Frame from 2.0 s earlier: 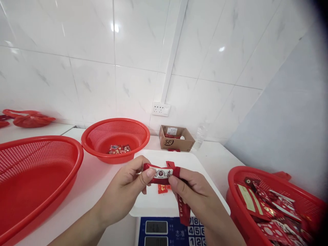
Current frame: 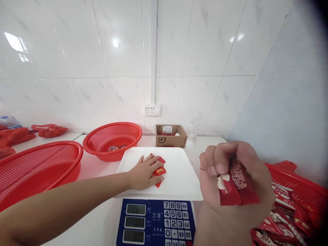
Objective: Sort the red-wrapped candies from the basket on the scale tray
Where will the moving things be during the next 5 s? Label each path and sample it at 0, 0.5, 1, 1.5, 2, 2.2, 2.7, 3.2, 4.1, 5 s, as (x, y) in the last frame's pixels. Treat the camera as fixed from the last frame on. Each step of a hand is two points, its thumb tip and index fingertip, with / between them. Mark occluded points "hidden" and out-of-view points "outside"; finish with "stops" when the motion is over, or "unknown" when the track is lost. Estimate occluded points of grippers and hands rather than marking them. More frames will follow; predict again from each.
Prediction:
empty red plastic colander basket: (36, 174) (36, 174) (36, 174) (36, 174) (36, 174) (36, 174) (36, 174) (36, 174) hidden outside
dark red candy with white label: (150, 160) (154, 160) (158, 160) stops
crimson candy with white picture: (236, 186) (226, 184) (175, 155) (162, 153) (149, 157) stops
red candy with round white logo: (160, 161) (161, 162) (164, 164) (164, 164) (164, 164) (164, 164) (164, 165) (160, 171) stops
red candy with yellow lettering: (159, 172) (165, 169) (160, 171) (160, 171) (160, 171) (160, 171) (160, 169) (152, 173) stops
left hand: (163, 178)/(164, 167) (173, 173)/(171, 162) (160, 131)/(173, 145) (164, 154)/(164, 151) (147, 151)/(149, 153) (153, 152)/(154, 147) (169, 174)/(168, 160) (141, 152)/(142, 141) unknown
right hand: (240, 141)/(225, 156) (228, 141)/(217, 159) (180, 137)/(176, 140) (165, 144)/(161, 138) (173, 140)/(170, 135) (172, 139)/(170, 135) (172, 141)/(168, 137) (172, 144)/(168, 139) (165, 146)/(164, 142) (163, 147)/(162, 144)

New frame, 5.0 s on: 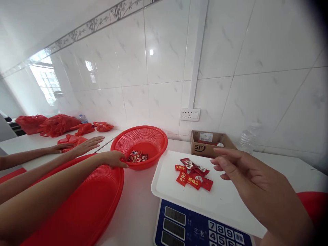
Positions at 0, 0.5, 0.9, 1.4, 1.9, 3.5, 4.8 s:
empty red plastic colander basket: (72, 202) (77, 202) (83, 200) (101, 185) (138, 147) (148, 131) hidden
left hand: (129, 168)/(125, 165) (135, 162)/(135, 153) (142, 175)/(141, 153) (148, 191)/(167, 159) (143, 121)/(145, 90) (147, 126)/(146, 124) unknown
right hand: (219, 157)/(213, 153) (216, 157)/(210, 152) (211, 157)/(206, 152) (211, 157)/(206, 152) (210, 157)/(205, 151) (221, 156)/(211, 151) (207, 158)/(201, 154)

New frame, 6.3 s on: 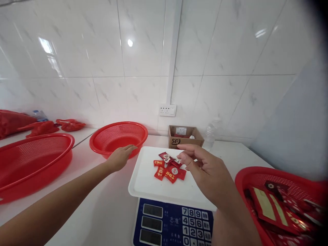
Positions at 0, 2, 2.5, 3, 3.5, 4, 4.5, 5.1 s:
crimson candy with white picture: (166, 158) (166, 158) (161, 158) (156, 157) (149, 157) (136, 151) (119, 144) (119, 144)
red candy with round white logo: (178, 173) (178, 173) (179, 167) (181, 161) (164, 155) stops
red candy with yellow lettering: (171, 176) (171, 176) (171, 173) (172, 170) hidden hidden hidden hidden
left hand: (130, 152)/(137, 148) (146, 145)/(145, 141) unknown
right hand: (181, 153)/(176, 148) (191, 151)/(182, 147) (193, 151)/(183, 145) (190, 151)/(183, 145) (190, 151)/(183, 146) (189, 151)/(182, 146) (188, 152)/(182, 147) (184, 153)/(179, 149)

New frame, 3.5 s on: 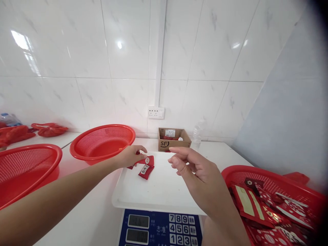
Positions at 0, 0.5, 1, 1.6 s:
crimson candy with white picture: (132, 164) (116, 159) (94, 153) (94, 153)
left hand: (147, 156)/(146, 155) (131, 140)/(130, 136) (159, 172)/(158, 169) (117, 155)/(116, 149)

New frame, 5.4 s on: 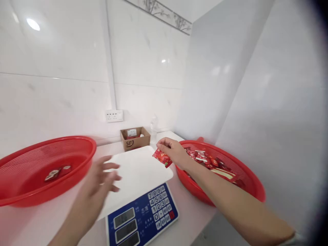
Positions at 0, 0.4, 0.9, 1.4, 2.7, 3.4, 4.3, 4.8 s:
red candy packet with flower pattern: (162, 157) (114, 164) (100, 164) (105, 169) (121, 174) (115, 174) (113, 187) (113, 187)
dark maroon candy: hidden hidden (127, 164) (132, 173) hidden hidden hidden hidden
orange-red candy with gold characters: hidden hidden hidden (100, 173) (115, 187) (101, 176) (109, 167) (117, 171)
left hand: (121, 169)/(117, 156) (122, 160)/(121, 152) (107, 160)/(105, 152) (113, 165)/(110, 160) (122, 173)/(119, 181) (115, 167)/(112, 181) (110, 166)/(107, 164) (113, 173)/(110, 168)
right hand: (156, 144)/(157, 147) (120, 158)/(116, 151) (123, 164)/(121, 152) (131, 169)/(125, 166) (123, 162)/(130, 169) (119, 174)/(120, 178) (117, 167)/(116, 170) (113, 174)/(117, 176)

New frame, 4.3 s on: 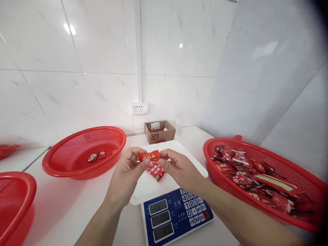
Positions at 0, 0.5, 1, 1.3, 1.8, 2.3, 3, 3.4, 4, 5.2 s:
orange-red candy with gold characters: (149, 156) (158, 162) (162, 160) (164, 159) (169, 160) (172, 164) (160, 164) (163, 165) (160, 169) (161, 161)
left hand: (152, 157)/(147, 154) (156, 163)/(152, 158) (161, 165)/(157, 162) (165, 165)/(159, 163) (169, 168)/(163, 164) (171, 175)/(166, 167) (157, 160)/(157, 167) (166, 169)/(167, 172) (163, 173)/(158, 180) (157, 160)/(158, 167)
right hand: (157, 158)/(154, 161) (156, 165)/(157, 166) (158, 165)/(156, 165) (157, 165)/(158, 168) (159, 162)/(162, 175) (159, 167)/(165, 183) (161, 170)/(165, 177) (168, 172)/(171, 179) (166, 176)/(176, 184) (157, 163)/(166, 171)

